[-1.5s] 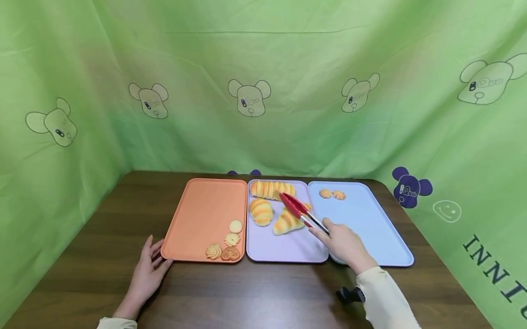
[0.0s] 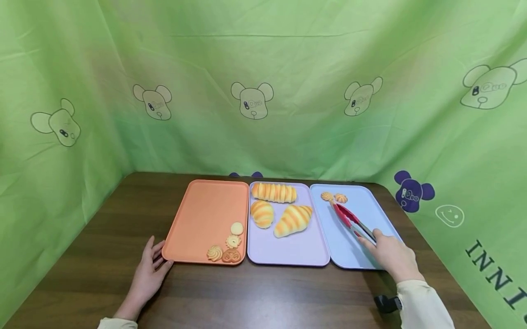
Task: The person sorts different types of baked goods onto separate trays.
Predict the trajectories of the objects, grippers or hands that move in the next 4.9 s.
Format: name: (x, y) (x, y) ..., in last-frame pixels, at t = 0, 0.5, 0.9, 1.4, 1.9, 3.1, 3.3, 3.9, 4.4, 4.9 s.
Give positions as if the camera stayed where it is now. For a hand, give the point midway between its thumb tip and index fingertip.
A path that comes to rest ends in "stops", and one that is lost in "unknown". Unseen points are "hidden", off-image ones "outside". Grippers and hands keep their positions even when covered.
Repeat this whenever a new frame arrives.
red-tipped metal tongs: (355, 224) (350, 227) (350, 227) (343, 225) (322, 228) (261, 254) (254, 256) (244, 251) stops
right hand: (380, 237) (375, 239) (376, 238) (370, 239) (349, 245) (293, 268) (285, 268) (273, 259) stops

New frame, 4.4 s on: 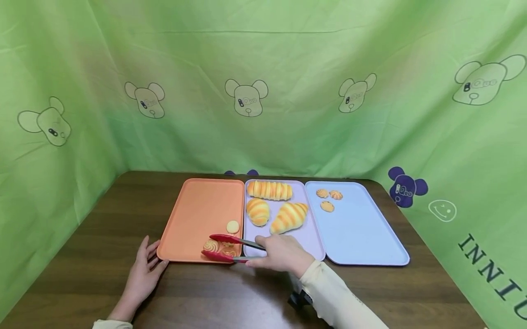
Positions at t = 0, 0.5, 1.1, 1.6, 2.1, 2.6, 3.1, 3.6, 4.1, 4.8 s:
red-tipped metal tongs: (240, 250) (240, 251) (239, 249) (242, 241) (256, 234) (274, 227) (295, 219) (314, 215) (330, 214) (354, 217)
round swirl cookie: (211, 247) (211, 246) (211, 242) (215, 234) (232, 224) (250, 216) (271, 205) (290, 198) (306, 198) (333, 199)
right hand: (268, 258) (267, 259) (268, 258) (272, 253) (287, 248) (306, 243) (325, 235) (342, 230) (357, 230) (380, 232)

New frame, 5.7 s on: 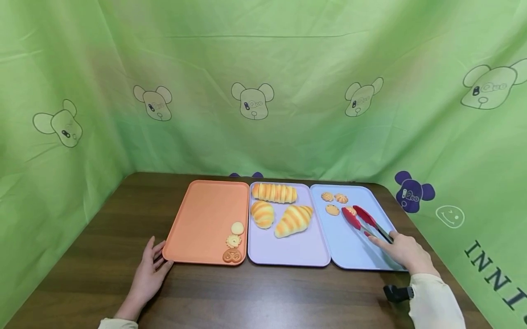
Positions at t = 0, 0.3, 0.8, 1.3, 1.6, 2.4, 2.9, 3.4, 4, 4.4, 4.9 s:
red-tipped metal tongs: (370, 228) (369, 227) (369, 226) (350, 223) (329, 226) (282, 240) (264, 237) (261, 232) (253, 230) stops
right hand: (394, 235) (393, 237) (396, 233) (377, 241) (358, 244) (312, 254) (293, 249) (288, 242) (280, 240) stops

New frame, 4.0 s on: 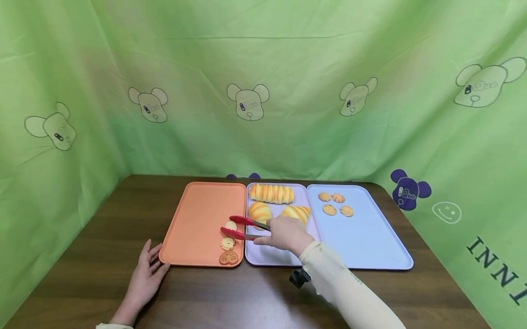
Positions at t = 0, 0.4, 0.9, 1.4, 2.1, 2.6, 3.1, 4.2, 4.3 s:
red-tipped metal tongs: (250, 230) (249, 234) (250, 231) (250, 230) (260, 227) (278, 220) (298, 218) (346, 231) (350, 232)
smooth pale round cookie: (231, 226) (230, 227) (232, 225) (232, 225) (239, 217) (257, 208) (278, 204) (325, 214) (329, 216)
right hand: (277, 240) (276, 245) (277, 243) (279, 243) (289, 241) (310, 236) (329, 236) (372, 247) (376, 248)

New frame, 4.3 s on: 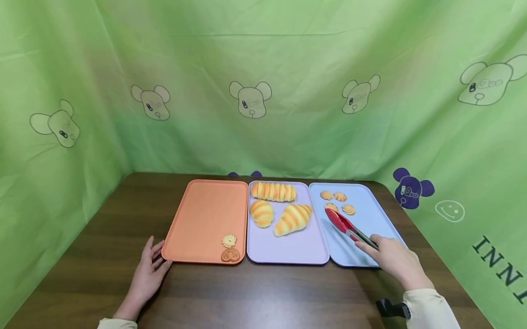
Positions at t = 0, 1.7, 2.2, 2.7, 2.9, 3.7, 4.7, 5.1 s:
red-tipped metal tongs: (352, 230) (347, 232) (318, 236) (284, 243) (273, 246) (253, 241) stops
smooth pale round cookie: (331, 214) (333, 228) stops
right hand: (378, 246) (376, 249) (349, 253) (318, 257) (306, 258) (285, 252) stops

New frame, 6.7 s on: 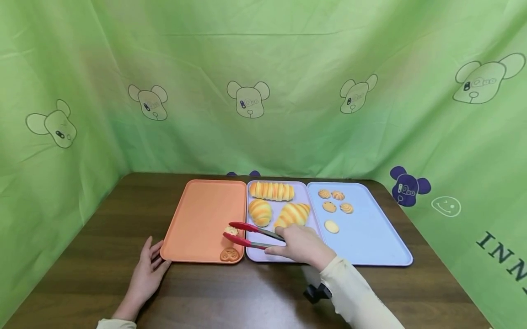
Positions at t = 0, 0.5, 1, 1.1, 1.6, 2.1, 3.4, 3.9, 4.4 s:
red-tipped metal tongs: (255, 238) (274, 233) (292, 229) (298, 228) (318, 222) (334, 221) hidden (371, 239) (365, 234)
pale flower-shaped cookie: (231, 231) (249, 223) (267, 218) (272, 216) (293, 207) (309, 206) hidden (350, 225) (349, 225)
right hand: (288, 248) (307, 245) (324, 242) (329, 242) (349, 238) (364, 236) unknown

